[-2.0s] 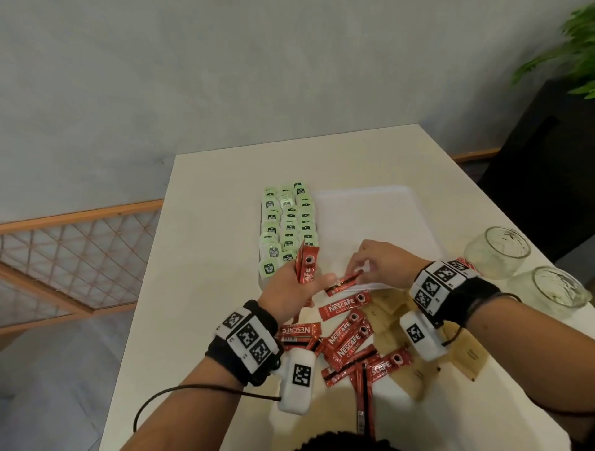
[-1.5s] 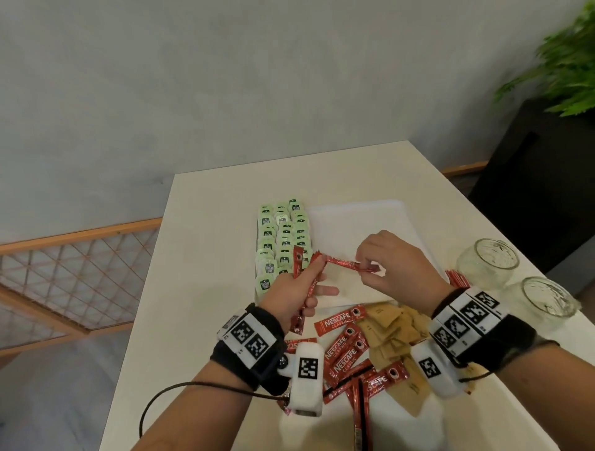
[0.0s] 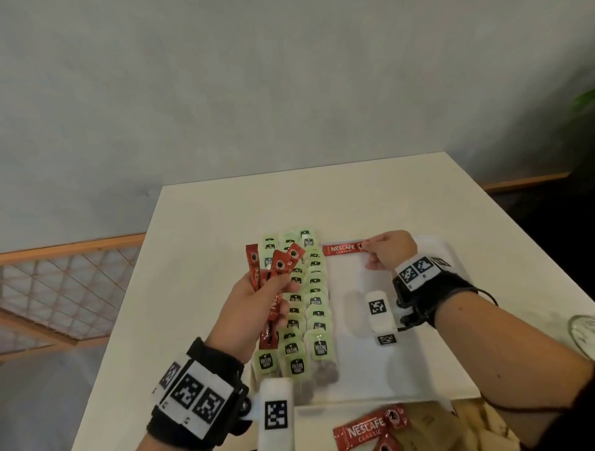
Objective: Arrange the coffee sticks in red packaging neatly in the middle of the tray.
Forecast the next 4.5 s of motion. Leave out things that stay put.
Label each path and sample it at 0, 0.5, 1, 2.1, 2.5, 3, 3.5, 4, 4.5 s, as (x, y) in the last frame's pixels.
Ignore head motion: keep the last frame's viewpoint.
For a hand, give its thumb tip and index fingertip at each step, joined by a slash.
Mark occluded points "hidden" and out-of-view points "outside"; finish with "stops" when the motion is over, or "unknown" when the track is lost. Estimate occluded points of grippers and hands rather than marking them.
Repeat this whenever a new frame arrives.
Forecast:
red Nescafe coffee stick: hidden (327, 283) (338, 310) (352, 264) (343, 256) stops
red Nescafe coffee stick: hidden hidden hidden hidden hidden (333, 316) (357, 333) (351, 336) (361, 283)
bunch of red coffee sticks: (272, 274) (290, 283) (288, 295) (284, 307) (285, 305) (305, 314) (296, 327) (305, 328) (276, 298)
left hand: (289, 275)/(292, 278) (315, 296)/(317, 292) (320, 303)/(320, 311) (297, 304)/(298, 299) (296, 298)/(298, 300) (345, 335)/(321, 319) (333, 333)/(316, 333) (338, 337)/(327, 338) (292, 293)/(296, 291)
right hand: (361, 247)/(367, 248) (339, 257)/(331, 260) (347, 322)/(344, 318) (369, 259)/(372, 262) (354, 251)/(364, 252) (351, 292)/(345, 302) (387, 333)/(386, 340) (369, 334)/(376, 338) (381, 276)/(383, 285)

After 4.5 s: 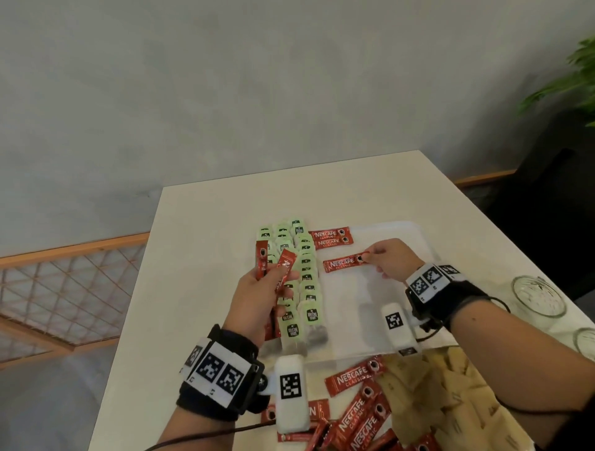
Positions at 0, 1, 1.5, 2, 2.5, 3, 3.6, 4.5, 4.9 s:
red Nescafe coffee stick: (346, 262) (334, 249) stops
red Nescafe coffee stick: hidden (315, 283) (341, 311) (329, 313) (329, 294) (345, 263) (336, 256) stops
red Nescafe coffee stick: hidden hidden hidden hidden hidden hidden hidden (293, 377) (290, 364)
bunch of red coffee sticks: (273, 272) (277, 277) (299, 304) (300, 317) (289, 289) (282, 264) (275, 273) hidden hidden
left hand: (286, 266)/(289, 265) (314, 283)/(310, 283) (336, 323)/(333, 322) (343, 323)/(331, 340) (323, 292)/(321, 297) (289, 265)/(292, 272) (289, 269)/(296, 280) (357, 326)/(356, 332) (336, 313)/(332, 335)
right hand: (363, 256)/(364, 263) (336, 259)/(335, 266) (352, 289)/(349, 293) (344, 306)/(340, 312) (330, 301)/(331, 304) (363, 257)/(362, 259) (352, 256)/(357, 254) (361, 290)/(360, 294) (366, 309)/(365, 313)

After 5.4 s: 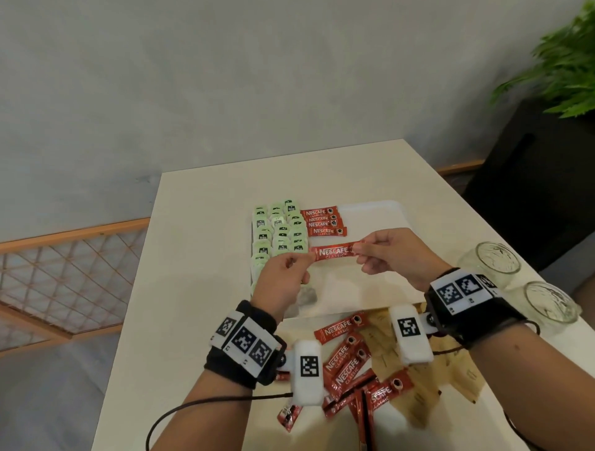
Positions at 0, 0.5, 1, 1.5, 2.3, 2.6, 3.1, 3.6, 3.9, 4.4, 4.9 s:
red Nescafe coffee stick: (334, 251) (333, 242) (325, 234) stops
red Nescafe coffee stick: (280, 302) (277, 292) (270, 300) (316, 290) (351, 273) (333, 266) (337, 240) (330, 245) stops
left hand: (310, 252)/(315, 263) (282, 242)/(300, 249) (286, 243)/(300, 255) (305, 226)/(348, 270) (333, 280)/(335, 278) (342, 273)/(336, 267) (296, 243)/(297, 244) (271, 236)/(272, 237) (272, 238)/(273, 239) (319, 331)/(310, 318) (311, 376)/(297, 349)
right hand: (354, 247)/(355, 251) (348, 242)/(354, 240) (337, 231)/(350, 224) (341, 253)/(340, 249) (366, 264)/(363, 246) (340, 248)/(340, 237) (359, 239)/(358, 243) (345, 242)/(352, 243) (341, 235)/(352, 237) (350, 319)/(347, 311) (342, 374)/(331, 354)

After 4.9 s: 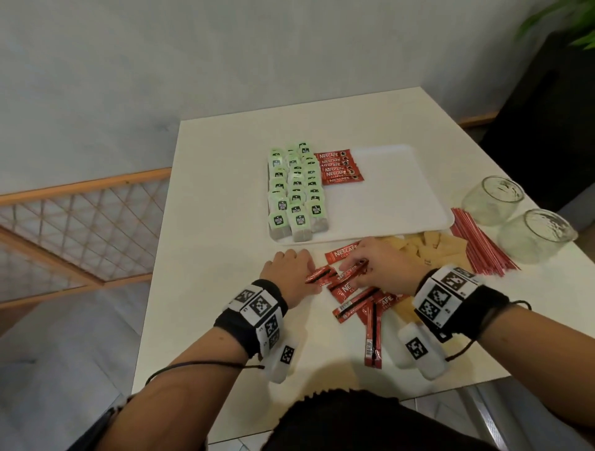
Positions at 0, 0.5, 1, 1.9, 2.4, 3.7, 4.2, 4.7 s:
red Nescafe coffee stick: (348, 274) (352, 257) (351, 235) (357, 195) (345, 189) (343, 182) stops
red Nescafe coffee stick: hidden hidden hidden hidden hidden (341, 192) (336, 195) (357, 190)
bunch of red coffee sticks: (317, 276) (320, 257) (315, 223) (310, 184) (294, 186) (307, 198) (312, 193) (305, 191)
left hand: (323, 286)/(310, 266) (316, 268)/(311, 267) (340, 227)/(329, 239) (319, 186)/(317, 194) (308, 185)/(310, 190) (336, 198)/(328, 205) (339, 196)/(331, 208) (315, 195)/(315, 201)
right hand: (350, 284)/(341, 268) (349, 263)/(353, 262) (356, 226)/(360, 239) (379, 186)/(375, 191) (359, 181)/(372, 177) (365, 180)/(363, 183) (341, 195)/(343, 197) (374, 189)/(373, 191)

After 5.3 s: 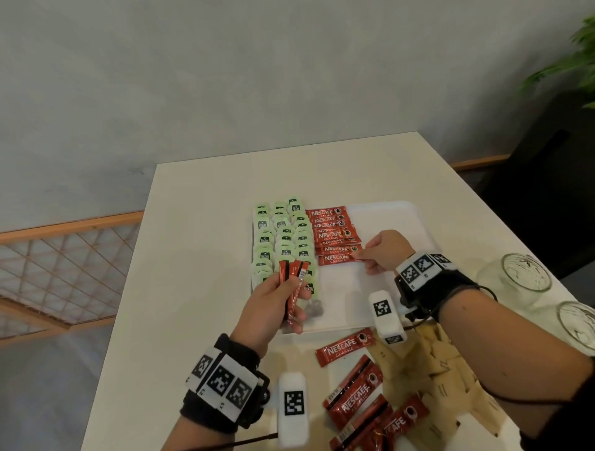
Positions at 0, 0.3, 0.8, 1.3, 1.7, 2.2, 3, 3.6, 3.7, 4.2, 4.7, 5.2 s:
red Nescafe coffee stick: hidden hidden (336, 297) (346, 305) (344, 297) (338, 280) (338, 263) (344, 269) stops
red Nescafe coffee stick: hidden hidden hidden (305, 296) (326, 314) (305, 265) (292, 267) (335, 287) (334, 291) (333, 292) (351, 281) (351, 280)
left hand: (296, 277)/(305, 281) (307, 281)/(311, 284) (334, 303)/(347, 306) (318, 305)/(332, 303) (345, 310)/(349, 333) (326, 272)/(318, 288) (279, 270)/(288, 284) (333, 296)/(333, 291) (337, 311)/(333, 289) (327, 295)/(328, 292) (301, 277)/(302, 274) (355, 277)/(343, 244)
right hand: (351, 255)/(362, 256) (351, 247)/(367, 253) (344, 269)/(333, 292) (359, 301)/(351, 286) (345, 292)/(345, 290) (350, 280)/(351, 284) (355, 256)/(362, 254) (344, 276)/(341, 284) (353, 277)/(351, 285) (355, 286)/(352, 288) (371, 274)/(371, 278) (352, 238)/(346, 224)

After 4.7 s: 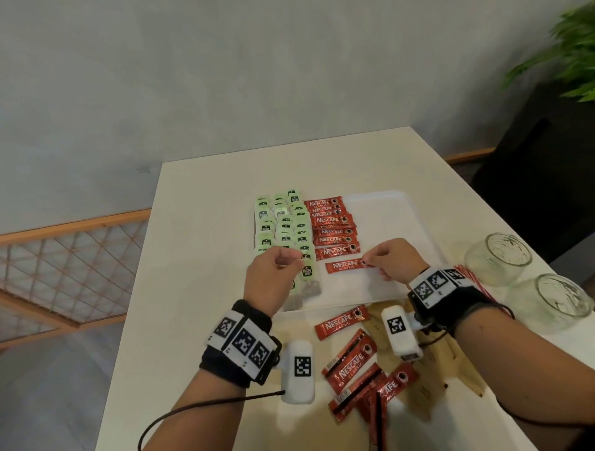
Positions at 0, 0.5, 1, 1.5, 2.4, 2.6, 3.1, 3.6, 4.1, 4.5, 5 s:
red Nescafe coffee stick: (378, 424) (378, 424) (378, 424) (378, 424) (378, 424) (378, 424) (365, 411) (365, 331) (357, 299) (353, 291) (354, 283)
bunch of red coffee sticks: (350, 360) (350, 360) (350, 360) (350, 360) (350, 360) (362, 351) (342, 347) (331, 326) (317, 305) (321, 293) (286, 271)
left hand: (299, 258)/(301, 255) (349, 257)/(338, 229) (357, 250)/(331, 219) (358, 262)/(342, 234) (367, 363)/(343, 334) (362, 363)/(344, 330) (320, 360)/(326, 334) (346, 322)/(341, 349) (341, 301)/(342, 309) (346, 299)/(341, 301) (297, 274)/(302, 275)
right hand: (365, 257)/(366, 261) (347, 225)/(341, 212) (350, 232)/(331, 219) (354, 229)/(333, 220) (394, 384)/(387, 375) (395, 429)/(367, 413) (386, 428)/(380, 413) (393, 349)/(400, 352) (379, 299)/(383, 318) (358, 304)/(364, 313) (374, 275)/(372, 277)

